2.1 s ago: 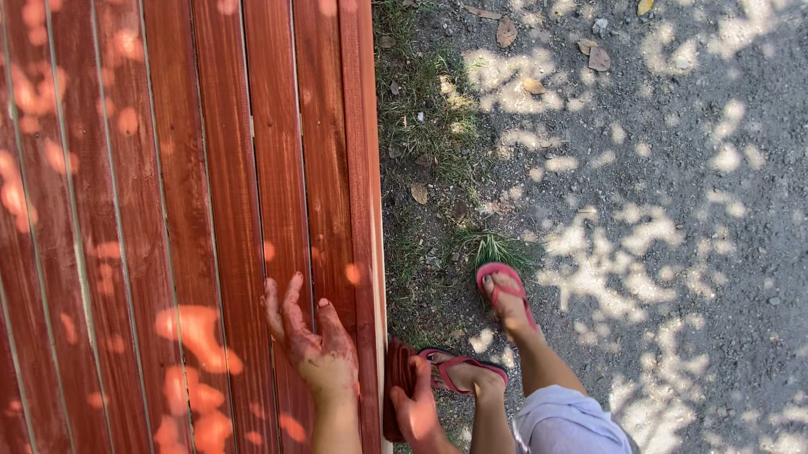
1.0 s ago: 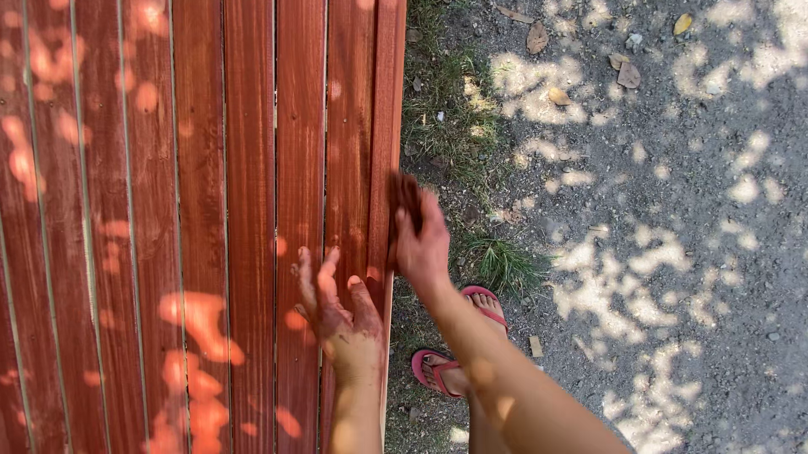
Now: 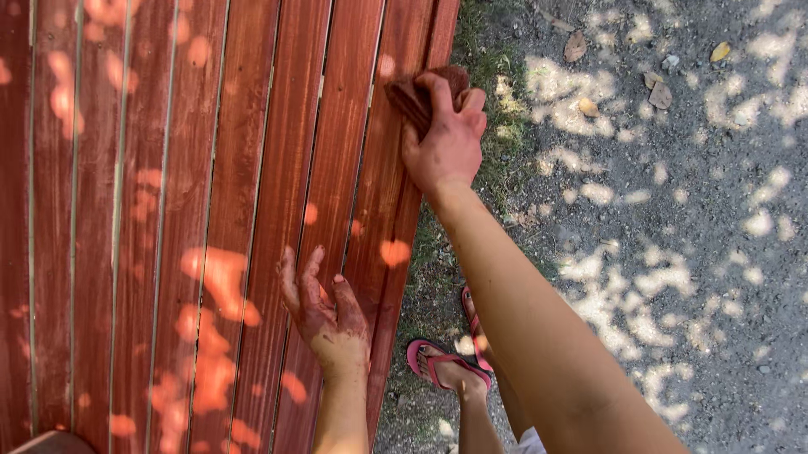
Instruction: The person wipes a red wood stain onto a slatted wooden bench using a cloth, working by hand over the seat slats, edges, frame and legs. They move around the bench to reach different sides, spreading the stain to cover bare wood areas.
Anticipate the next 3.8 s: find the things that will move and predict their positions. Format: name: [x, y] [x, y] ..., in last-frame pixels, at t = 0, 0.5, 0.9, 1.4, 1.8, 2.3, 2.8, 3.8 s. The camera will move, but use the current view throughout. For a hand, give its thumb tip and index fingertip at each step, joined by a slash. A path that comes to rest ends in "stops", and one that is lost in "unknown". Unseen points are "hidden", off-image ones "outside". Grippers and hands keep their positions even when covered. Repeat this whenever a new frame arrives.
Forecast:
red-brown staining cloth: [420, 98] [410, 327] [440, 153] [410, 311] [450, 119] [427, 231] [417, 287] [392, 165]
left hand: [338, 279]/[324, 250] [370, 280]/[359, 252] [371, 288]/[354, 264] [377, 293]/[362, 265] [377, 292]/[362, 263] [377, 293]/[364, 263] [377, 294]/[361, 264] [353, 289]/[321, 251]
right hand: [411, 151]/[422, 105] [408, 302]/[418, 281] [437, 173]/[435, 157] [408, 285]/[405, 271] [449, 136]/[453, 111] [426, 242]/[441, 202] [417, 297]/[427, 257] [412, 201]/[409, 151]

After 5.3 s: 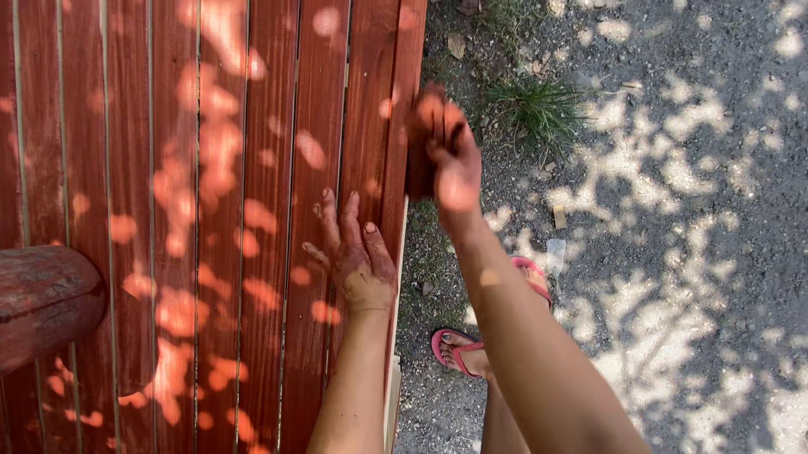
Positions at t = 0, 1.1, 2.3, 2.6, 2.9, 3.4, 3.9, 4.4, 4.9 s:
red-brown staining cloth: [424, 139] [427, 119] [409, 280] [417, 214] [435, 111] [418, 208] [414, 207] [435, 62] [420, 230]
left hand: [369, 222]/[353, 195] [362, 241]/[348, 214] [364, 252]/[354, 223] [365, 255]/[357, 229] stops
right hand: [431, 161]/[431, 122] [449, 111]/[441, 101] [413, 248]/[419, 249] [419, 195]/[417, 198] [425, 117]/[443, 108] [412, 218]/[418, 207] [412, 215]/[420, 208] [426, 77]/[442, 44] [424, 215]/[430, 197]

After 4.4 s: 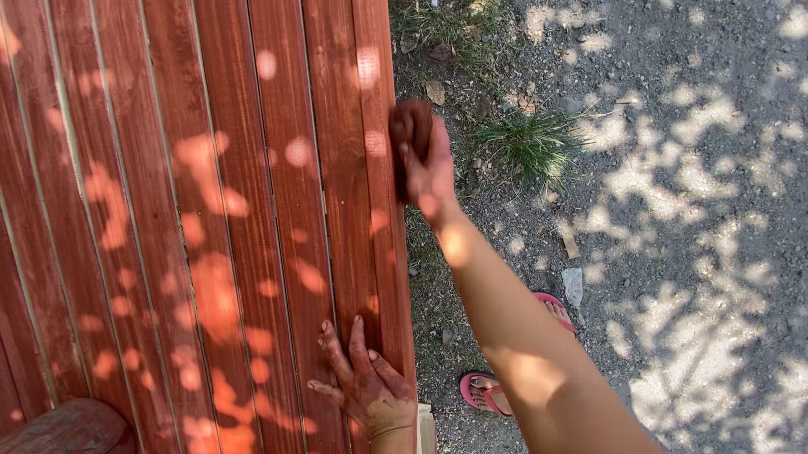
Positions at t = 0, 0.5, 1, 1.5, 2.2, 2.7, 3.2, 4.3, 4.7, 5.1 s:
red-brown staining cloth: [409, 136] [422, 308] [413, 83] [425, 366] [406, 267] [407, 332] [401, 393] outside outside outside
left hand: [367, 350]/[355, 318] [370, 349]/[357, 318] [372, 336]/[358, 302] [337, 358]/[312, 332] [340, 424]/[309, 408] outside outside outside outside outside
right hand: [403, 152]/[413, 117] [424, 293]/[427, 271] [405, 110]/[425, 66] [422, 383]/[430, 343] [404, 314]/[421, 276] [410, 343]/[403, 322] [394, 399]/[392, 363] outside outside outside

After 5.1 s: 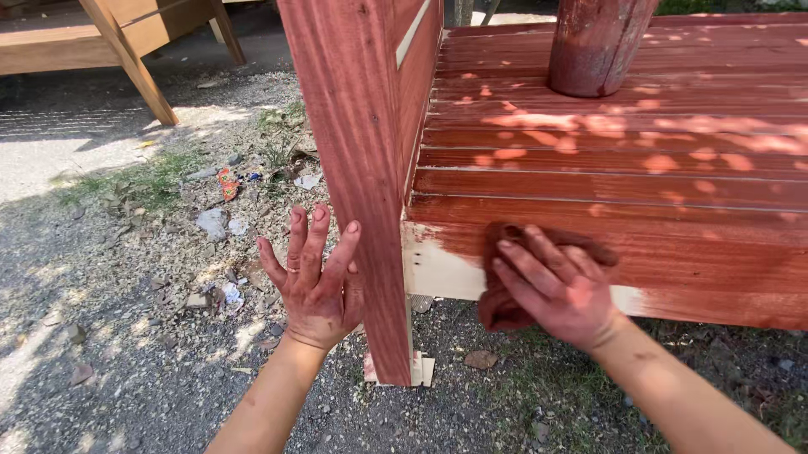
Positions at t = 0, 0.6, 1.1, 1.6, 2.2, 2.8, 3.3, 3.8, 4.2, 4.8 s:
red-brown staining cloth: [520, 271] [450, 302] [441, 300] [435, 235] [438, 314] [425, 256] [684, 309] [492, 318] outside [514, 261]
left hand: [344, 260]/[353, 222] [348, 240]/[345, 201] [354, 254]/[359, 212] [351, 249]/[346, 209] [352, 257]/[350, 220] [370, 257]/[368, 216] [429, 267]/[447, 218] [467, 290]/[493, 245] [465, 282]/[494, 239] [485, 267]/[488, 214]
right hand: [511, 284]/[494, 263] [438, 317]/[421, 300] [434, 310]/[420, 291] [435, 252]/[429, 239] [435, 338]/[425, 329] [459, 275]/[435, 251] [656, 317]/[636, 293] [505, 356]/[473, 334] outside [504, 304]/[500, 278]

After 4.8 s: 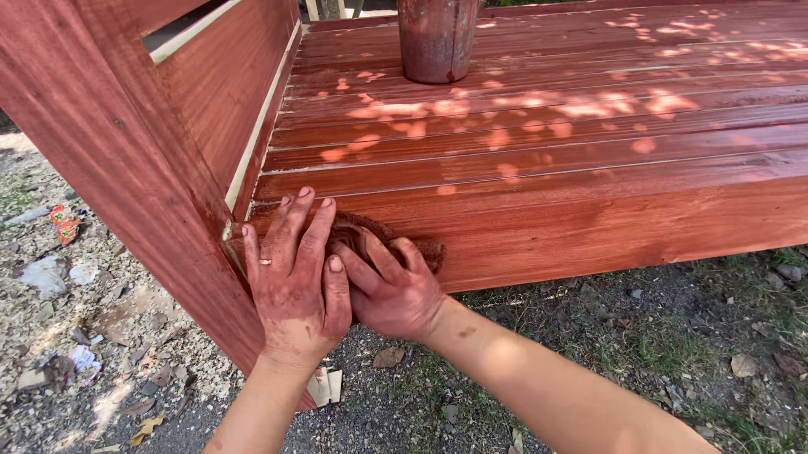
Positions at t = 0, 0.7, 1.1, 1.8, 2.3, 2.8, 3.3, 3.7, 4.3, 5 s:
red-brown staining cloth: [376, 247] [740, 208] [556, 201] [795, 217] [563, 212] [279, 192] [289, 324] [315, 334] [302, 364] [326, 369]
left hand: [335, 258]/[326, 203] [394, 308]/[386, 220] [395, 307]/[384, 221] [386, 315]/[365, 227] [365, 283]/[338, 226] [127, 264]/[13, 237] [175, 288]/[120, 253] [241, 385]/[213, 336] [242, 370]/[218, 333] [282, 347]/[279, 335]
right hand: [375, 291]/[365, 266] [711, 216]/[776, 189] [548, 233]/[590, 189] [757, 221]/outside [551, 227]/[597, 195] [291, 202]/[290, 160] [281, 337]/[296, 294] [313, 325]/[313, 311] [307, 372]/[310, 349] [328, 375]/[328, 359]

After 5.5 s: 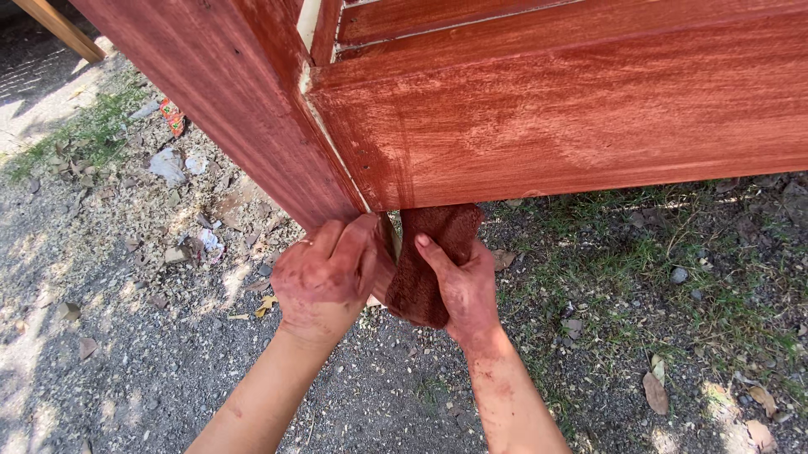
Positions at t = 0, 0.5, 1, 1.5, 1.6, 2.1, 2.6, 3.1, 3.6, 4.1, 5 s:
red-brown staining cloth: [429, 265] [411, 240] [408, 239] [407, 279] [441, 259] [420, 301] [419, 285] [456, 329] [432, 297] [456, 298] [399, 278]
left hand: [372, 240]/[368, 226] [346, 254]/[312, 209] [349, 264]/[328, 215] [303, 259]/[281, 218] [293, 272]/[272, 231] [328, 281]/[302, 237] [324, 267]/[290, 229] [327, 274]/[298, 237] [306, 273]/[274, 239] [321, 274]/[290, 240] [302, 275]/[270, 241]
right hand: [414, 240]/[415, 230] [381, 222]/[398, 204] [383, 219]/[402, 202] [394, 266]/[403, 231] [404, 259]/[408, 237] [403, 287]/[407, 266] [417, 282]/[406, 258] [447, 312]/[437, 299] [445, 294]/[438, 290] [445, 290]/[442, 281] [403, 285]/[412, 270]

